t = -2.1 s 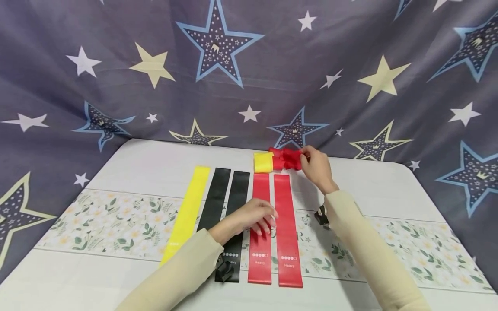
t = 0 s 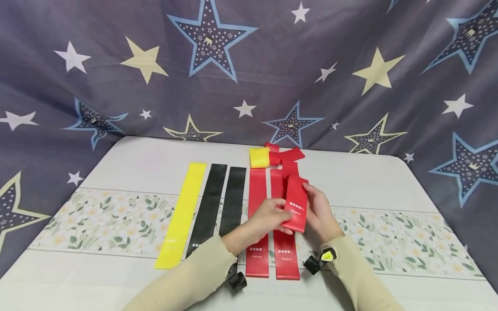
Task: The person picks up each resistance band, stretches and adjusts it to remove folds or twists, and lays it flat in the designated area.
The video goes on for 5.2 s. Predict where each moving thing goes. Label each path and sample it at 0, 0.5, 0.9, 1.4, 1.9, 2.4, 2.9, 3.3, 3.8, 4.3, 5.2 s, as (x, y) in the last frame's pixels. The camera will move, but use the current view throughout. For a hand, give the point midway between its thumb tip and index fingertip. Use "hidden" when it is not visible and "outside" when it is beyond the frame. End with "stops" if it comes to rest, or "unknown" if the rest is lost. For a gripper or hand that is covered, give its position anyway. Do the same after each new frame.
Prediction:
red resistance band: (295, 183) (300, 203) (306, 214) (307, 215) (304, 217) (303, 218) (303, 221) (304, 220) (304, 220) (305, 225) (305, 225)
left hand: (290, 210) (295, 234) (306, 247) (310, 256) (307, 268) (307, 274) (308, 278) (305, 281) (292, 261) (270, 215) (249, 165)
right hand: (297, 182) (298, 177) (302, 174) (300, 175) (298, 178) (299, 177) (304, 177) (305, 175) (301, 171) (281, 165) (263, 161)

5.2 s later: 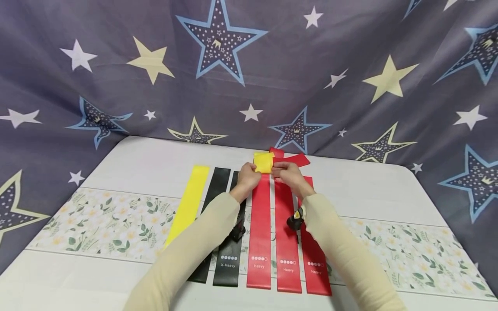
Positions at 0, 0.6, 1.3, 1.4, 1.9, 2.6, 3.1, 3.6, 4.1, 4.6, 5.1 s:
yellow resistance band: (263, 162) (267, 156) (267, 154) (268, 154) (275, 158) (276, 169) (282, 177) (291, 185) (298, 196) (309, 207) (320, 217)
left hand: (253, 170) (256, 157) (257, 145) (258, 146) (262, 159) (273, 188) (279, 204) (287, 221) (294, 233) (301, 250) (316, 264)
right hand: (268, 167) (268, 159) (271, 148) (272, 148) (274, 146) (276, 153) (281, 152) (290, 149) (296, 152) (305, 158) (311, 164)

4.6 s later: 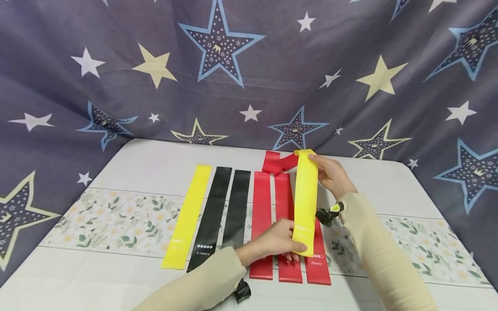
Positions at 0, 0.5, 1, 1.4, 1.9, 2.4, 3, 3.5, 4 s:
yellow resistance band: (307, 197) (319, 206) (328, 214) (330, 218) (335, 223) (336, 223) (335, 224) (336, 235) (336, 235)
left hand: (301, 242) (315, 254) (331, 264) (339, 273) (346, 278) (345, 282) (340, 287) (318, 259) (292, 226)
right hand: (303, 155) (309, 160) (319, 165) (321, 171) (323, 173) (322, 174) (326, 169) (312, 166) (287, 168)

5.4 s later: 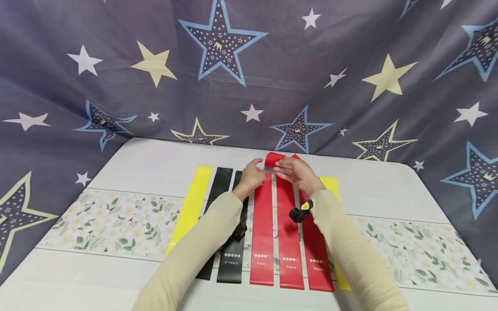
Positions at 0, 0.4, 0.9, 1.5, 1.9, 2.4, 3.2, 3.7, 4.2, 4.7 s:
red resistance band: (278, 160) (277, 154) (283, 155) (293, 165) (298, 169) (305, 175) (314, 188) (318, 197) (334, 213) (344, 221)
left hand: (260, 164) (267, 158) (272, 158) (288, 172) (294, 184) (300, 198) (311, 220) (314, 233) (332, 257) (345, 269)
right hand: (274, 159) (278, 150) (284, 145) (289, 154) (295, 158) (304, 160) (313, 158) (318, 161) (332, 166) (337, 172)

